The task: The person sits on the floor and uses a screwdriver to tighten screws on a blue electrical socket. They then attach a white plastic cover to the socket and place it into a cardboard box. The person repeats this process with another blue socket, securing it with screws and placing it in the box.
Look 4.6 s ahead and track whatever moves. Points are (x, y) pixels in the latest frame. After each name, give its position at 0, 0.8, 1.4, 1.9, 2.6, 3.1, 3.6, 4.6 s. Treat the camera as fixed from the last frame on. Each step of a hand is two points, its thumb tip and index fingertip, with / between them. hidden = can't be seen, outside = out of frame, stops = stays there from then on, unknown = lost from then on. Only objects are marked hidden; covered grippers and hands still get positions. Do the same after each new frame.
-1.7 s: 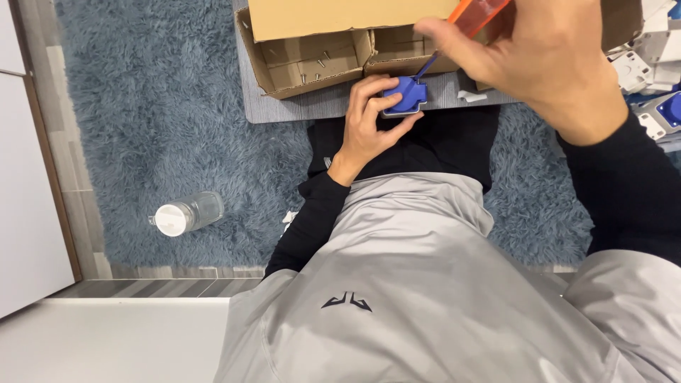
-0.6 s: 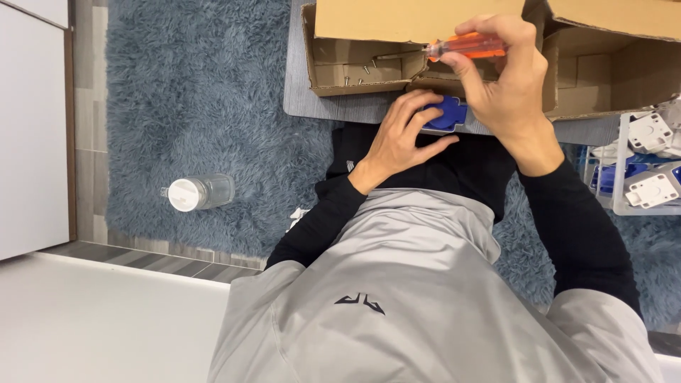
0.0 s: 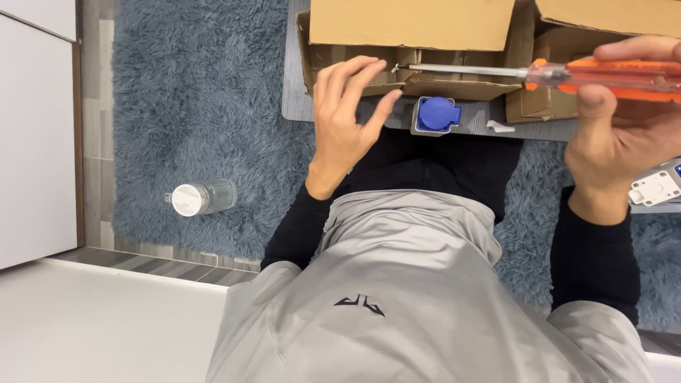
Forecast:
orange-handled screwdriver: (545, 74) (557, 100) (541, 97) (517, 99) (508, 105) (516, 104) (510, 106) (504, 105)
small metal screw: (396, 68) (411, 97) (459, 127) stops
left hand: (397, 90)/(384, 66) (410, 99)/(411, 94) (452, 143)/(455, 115) (451, 137)/(457, 116) stops
right hand: (595, 79)/(664, 36) (605, 103)/(616, 76) (547, 92)/(632, 60) (496, 96)/(544, 88) (509, 115)/(526, 54) (461, 120)/(529, 50) (496, 112)/(528, 58) (488, 116)/(514, 63)

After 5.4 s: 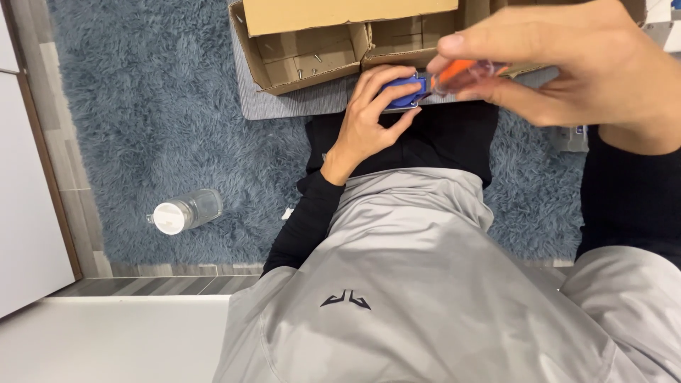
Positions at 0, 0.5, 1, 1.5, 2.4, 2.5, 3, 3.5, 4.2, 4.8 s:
orange-handled screwdriver: (447, 78) (458, 73) (451, 76) (461, 75) (458, 69) (453, 70) (450, 79) (460, 76) (445, 86) (453, 78)
small metal screw: (414, 104) (415, 104) (416, 104) (416, 104) (417, 105) (419, 104) (423, 104) (428, 104) (413, 106) (411, 105)
right hand: (467, 92)/(446, 49) (401, 98)/(465, 20) (445, 92)/(447, 44) (404, 89)/(466, 21) (404, 98)/(460, 25) (435, 87)/(448, 29) (420, 100)/(451, 51) (482, 79)/(445, 35) (467, 93)/(441, 46) (426, 82)/(461, 18)

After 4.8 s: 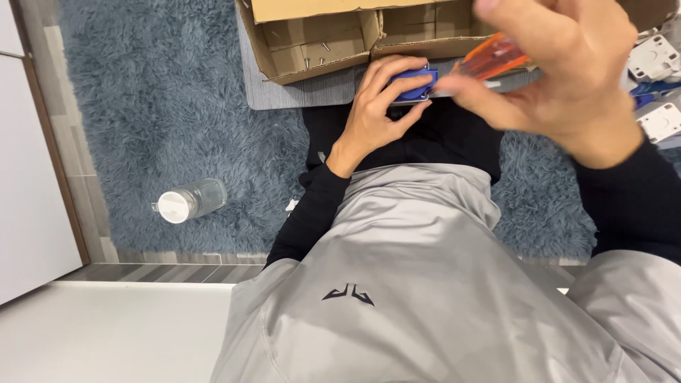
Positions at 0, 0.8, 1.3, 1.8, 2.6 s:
orange-handled screwdriver: (470, 67) (460, 75) (553, 139) (534, 82) (453, 44)
blue electrical socket: (414, 84) (411, 89) (406, 94) (406, 95) (393, 92)
small metal screw: (424, 96) (399, 76) hidden hidden hidden
small metal screw: (325, 47) (325, 47) (325, 47) (325, 47) (345, 60)
left hand: (429, 98)/(428, 79) (425, 98)/(422, 81) (415, 103)/(420, 85) (397, 115)/(415, 91) (426, 123)/(389, 87)
right hand: (441, 71)/(483, 2) (494, 96)/(486, 53) (555, 165)/(621, 182) (590, 69)/(575, 71) (502, 34)/(504, 34)

